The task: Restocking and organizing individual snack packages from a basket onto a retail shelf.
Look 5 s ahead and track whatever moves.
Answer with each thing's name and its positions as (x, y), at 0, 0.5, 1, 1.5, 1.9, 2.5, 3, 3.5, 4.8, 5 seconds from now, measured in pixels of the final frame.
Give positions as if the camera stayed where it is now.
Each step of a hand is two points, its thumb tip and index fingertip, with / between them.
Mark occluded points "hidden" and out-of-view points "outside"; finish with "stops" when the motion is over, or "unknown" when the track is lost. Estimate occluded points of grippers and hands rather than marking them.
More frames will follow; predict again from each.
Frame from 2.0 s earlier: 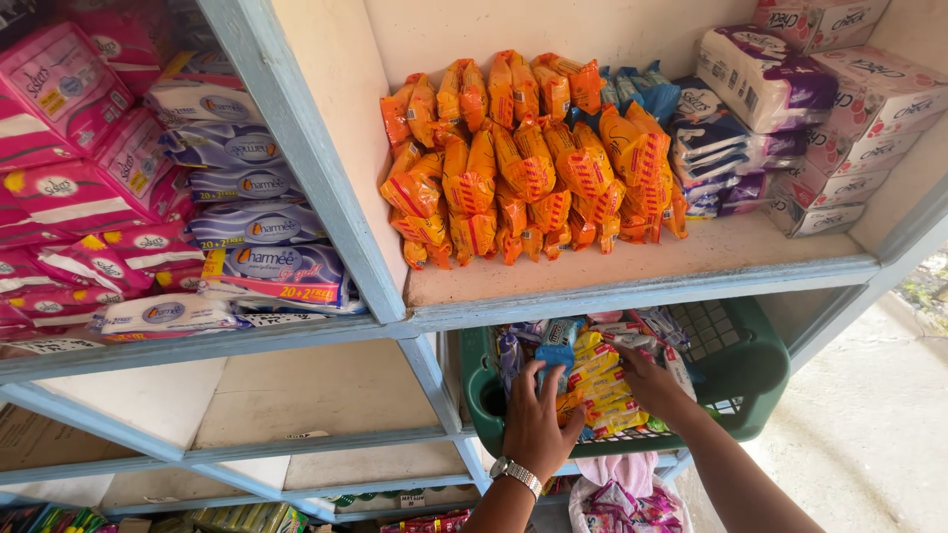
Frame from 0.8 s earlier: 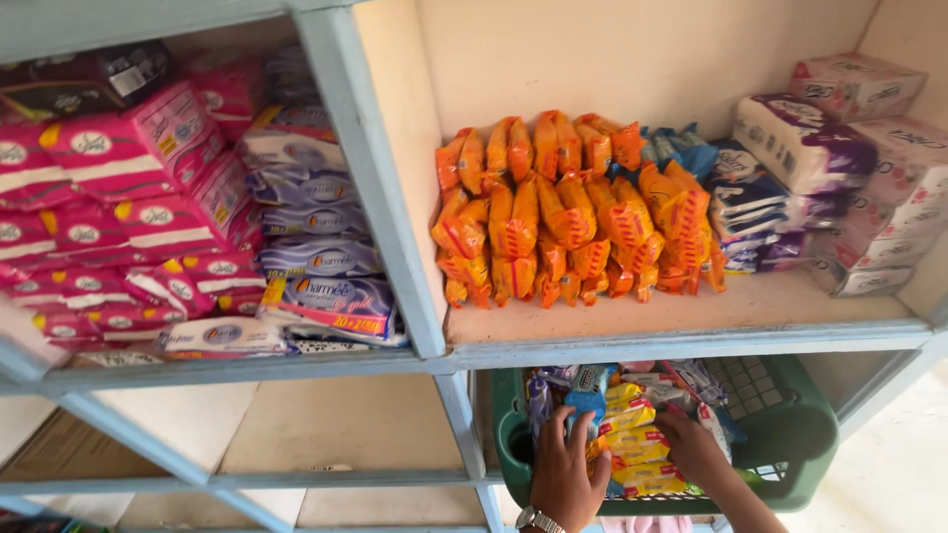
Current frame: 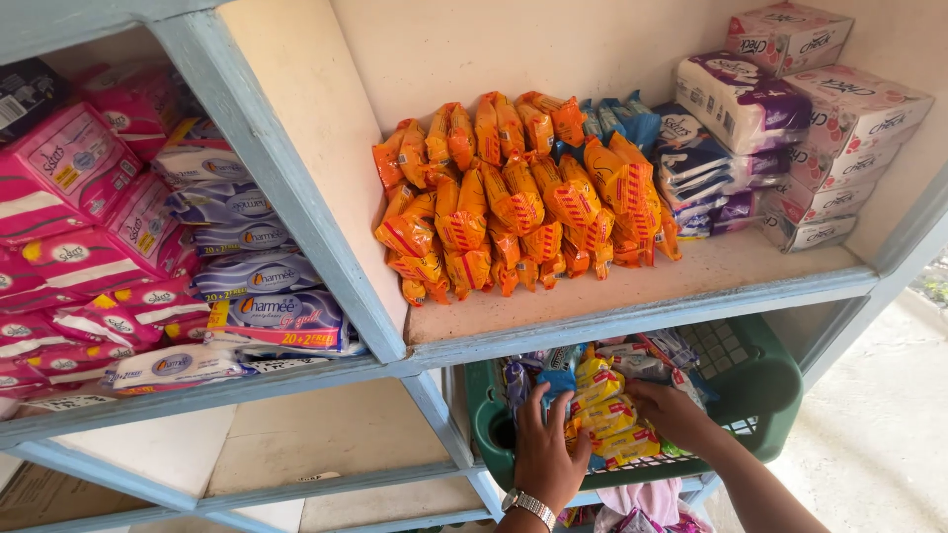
bunch of yellow packets: (609, 409) (596, 394) (670, 356) hidden hidden hidden hidden hidden hidden hidden
small blue packet: (557, 373) (555, 373) (559, 369) (560, 372) (558, 376) (570, 377) (574, 392) (588, 391) stops
pair of orange packets: hidden hidden (607, 411) (607, 411) (601, 415) (623, 426) (624, 451) (648, 444) (645, 459) (642, 456)
left hand: (587, 430)/(566, 392) (583, 429)/(562, 388) (582, 429)/(564, 391) (582, 430)/(564, 389) (579, 434)/(563, 396) (588, 447)/(575, 406) (599, 462)/(588, 415) (608, 460)/(610, 426) (588, 442)/(587, 398) (593, 441)/(598, 416)
right hand: (631, 405)/(622, 391) (595, 418)/(613, 373) (684, 311)/(699, 296) (589, 309)/(573, 301) (603, 420)/(595, 392) (637, 439)/(634, 406) (623, 458)/(617, 422) (655, 442)/(649, 411) (692, 429)/(662, 403) (677, 430)/(652, 406)

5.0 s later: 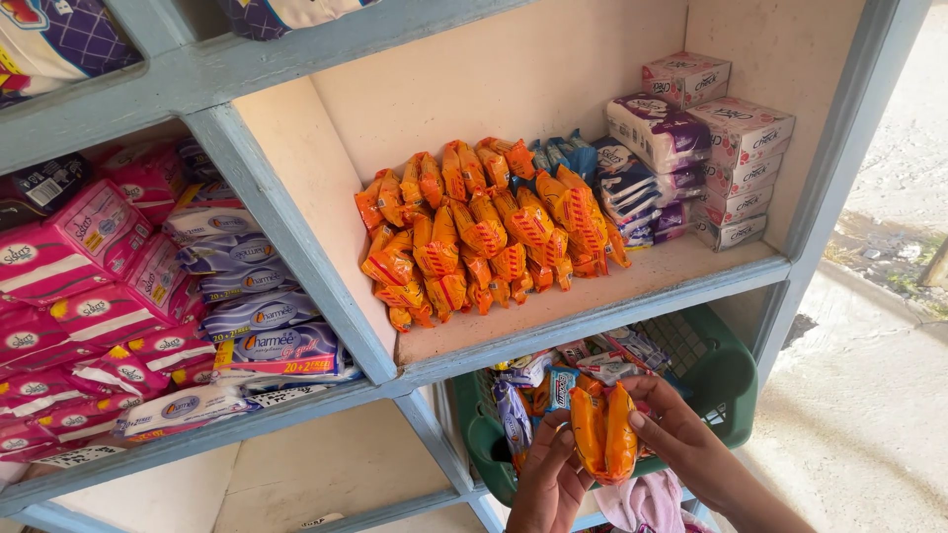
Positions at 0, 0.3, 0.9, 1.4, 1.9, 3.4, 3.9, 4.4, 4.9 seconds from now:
pair of orange packets: (603, 431) (606, 429) (601, 426) (601, 383) (615, 347) (544, 148) (536, 146) stops
left hand: (566, 431)/(571, 410) (577, 431)/(571, 416) (576, 436)/(565, 421) (589, 403)/(566, 364) (606, 365)/(582, 334) (549, 168)/(522, 128) (543, 158)/(517, 131) (532, 154)/(523, 129) (570, 268)/(577, 238)
right hand: (636, 410)/(615, 394) (633, 409)/(625, 415) (636, 413)/(619, 409) (645, 390)/(629, 374) (650, 370)/(641, 328) (562, 132)/(550, 129) (543, 126)/(538, 130) (545, 124)/(542, 129) (578, 159)/(562, 136)

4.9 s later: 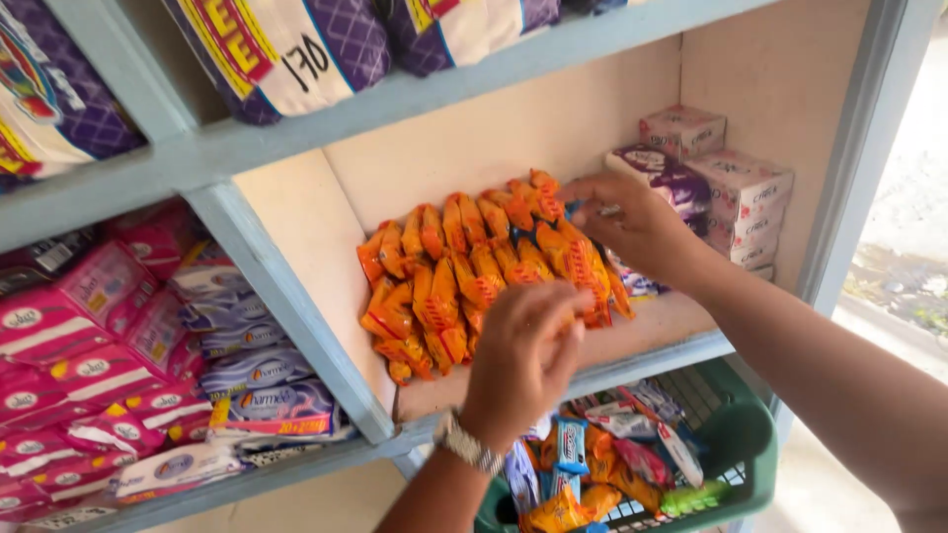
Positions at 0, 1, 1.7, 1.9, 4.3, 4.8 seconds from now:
small blue packet: (570, 447) (575, 447) (584, 491) (581, 506) (595, 498) hidden
pair of orange packets: (575, 508) (586, 501) (590, 508) (593, 508) (587, 474) (589, 487)
left hand: (577, 325)/(583, 296) (607, 522)/(591, 505) (584, 528)/(580, 503) (585, 524)/(578, 498) (578, 518)/(551, 492) (556, 496)/(565, 463)
right hand: (585, 217)/(569, 195) (589, 465)/(577, 452) (588, 461)/(561, 446) (575, 471)/(553, 456) (638, 513)/(630, 469) (621, 531)/(618, 485)

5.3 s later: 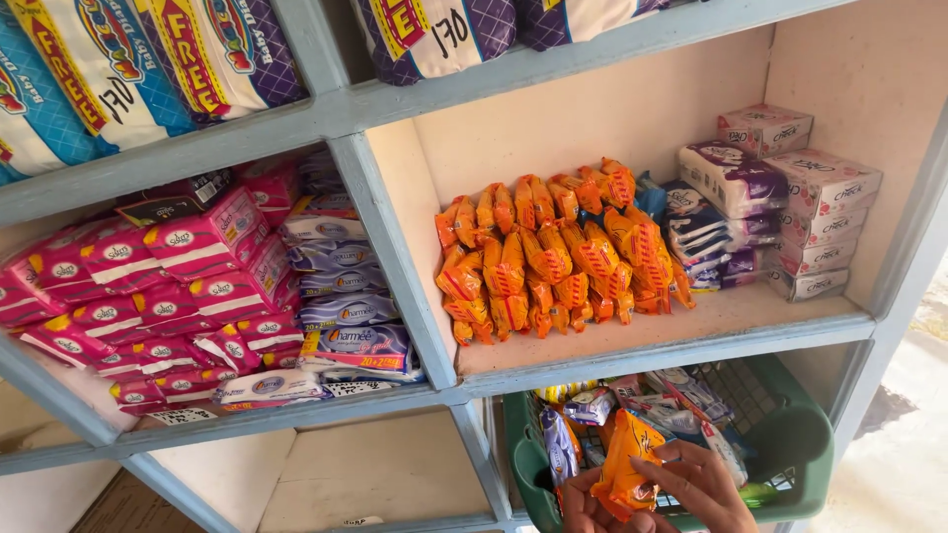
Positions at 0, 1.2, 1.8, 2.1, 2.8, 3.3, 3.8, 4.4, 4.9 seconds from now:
pair of orange packets: (628, 465) (630, 494) (635, 490) (620, 463) (616, 456) (612, 424) (547, 273) (491, 217) (490, 204)
left hand: (641, 508)/(606, 472) (606, 512)/(598, 472) (600, 485)/(576, 452) (588, 467)/(577, 450) (603, 486)/(575, 435) (628, 487)/(570, 407) (565, 326)/(518, 253) (504, 251)/(468, 185) (482, 223)/(466, 188)
right hand: (646, 514)/(639, 469) (654, 515)/(641, 443) (667, 528)/(649, 462) (655, 505)/(648, 448) (653, 496)/(645, 445) (645, 477)/(649, 418) (585, 326)/(576, 268) (512, 229)/(504, 204) (491, 239)/(498, 190)

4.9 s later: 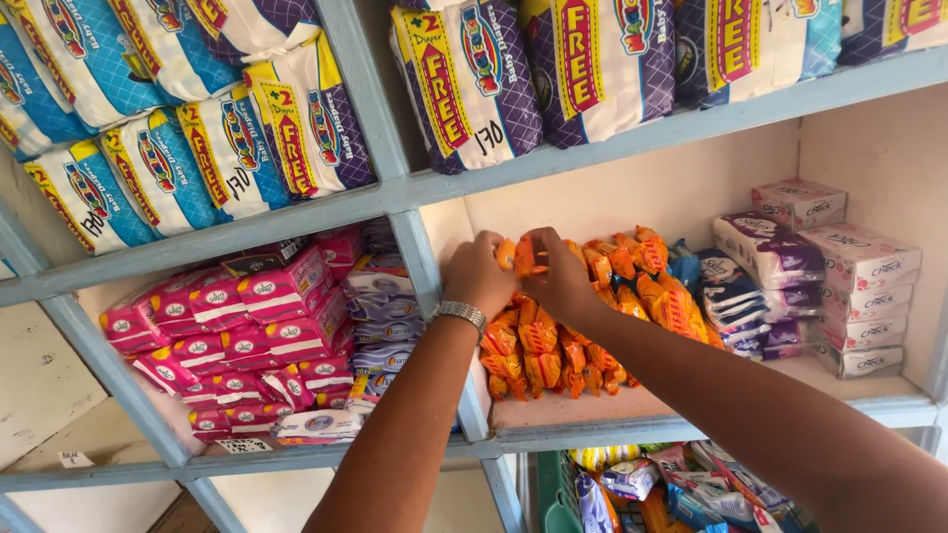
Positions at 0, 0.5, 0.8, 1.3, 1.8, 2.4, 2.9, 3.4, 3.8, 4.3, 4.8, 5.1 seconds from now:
small blue packet: outside outside outside outside outside (664, 526) (660, 519) (624, 496) (616, 501) (631, 496) (635, 502) (636, 494)
pair of orange packets: (517, 256) (506, 278) (505, 281) (507, 281) (486, 305) stops
left hand: (510, 273)/(498, 242) (493, 290)/(492, 291) (495, 289)/(492, 294) (495, 287)/(494, 292) (529, 321)/(535, 274) outside outside/(645, 498) (612, 495)/(606, 481) (603, 495)/(600, 483) (609, 517)/(621, 514) (610, 520)/(622, 518) (612, 529)/(628, 504)
right hand: (517, 287)/(525, 245) (500, 313)/(494, 275) (503, 315)/(507, 299) (503, 312)/(510, 296) (538, 333)/(533, 299) outside outside/(689, 524) outside/(694, 519) outside/(683, 519) outside/(658, 511) outside (660, 531)/(655, 529)

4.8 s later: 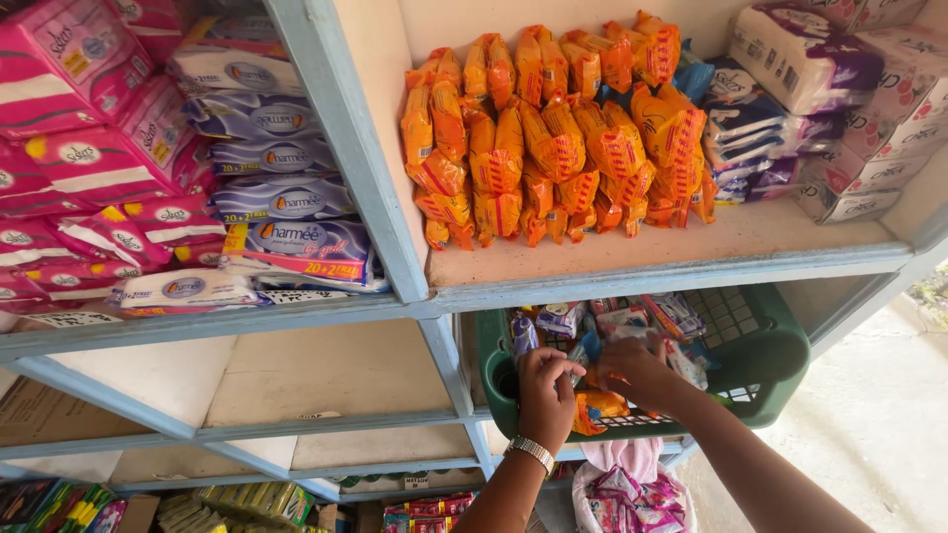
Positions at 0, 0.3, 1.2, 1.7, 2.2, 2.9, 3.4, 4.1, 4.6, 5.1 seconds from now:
pair of orange packets: (600, 404) (609, 397) (627, 402) (633, 415) (658, 414) (679, 420) (648, 398) (643, 377) (628, 364) (646, 290)
left hand: (563, 373)/(576, 371) (565, 382)/(585, 359) (643, 444)/(599, 373) (618, 430)/(607, 388) (640, 427)/(620, 378) (661, 445)/(626, 377) (634, 420)/(594, 356) (628, 413)/(591, 353) (591, 388)/(565, 337) (579, 313)/(543, 246)
right hand: (609, 386)/(604, 383) (613, 380)/(606, 378) (657, 357)/(625, 351) (656, 378)/(631, 375) (691, 364)/(657, 357) (691, 372)/(665, 363) (657, 394)/(665, 357) (653, 375)/(654, 353) (620, 387)/(632, 329) (612, 306)/(625, 234)

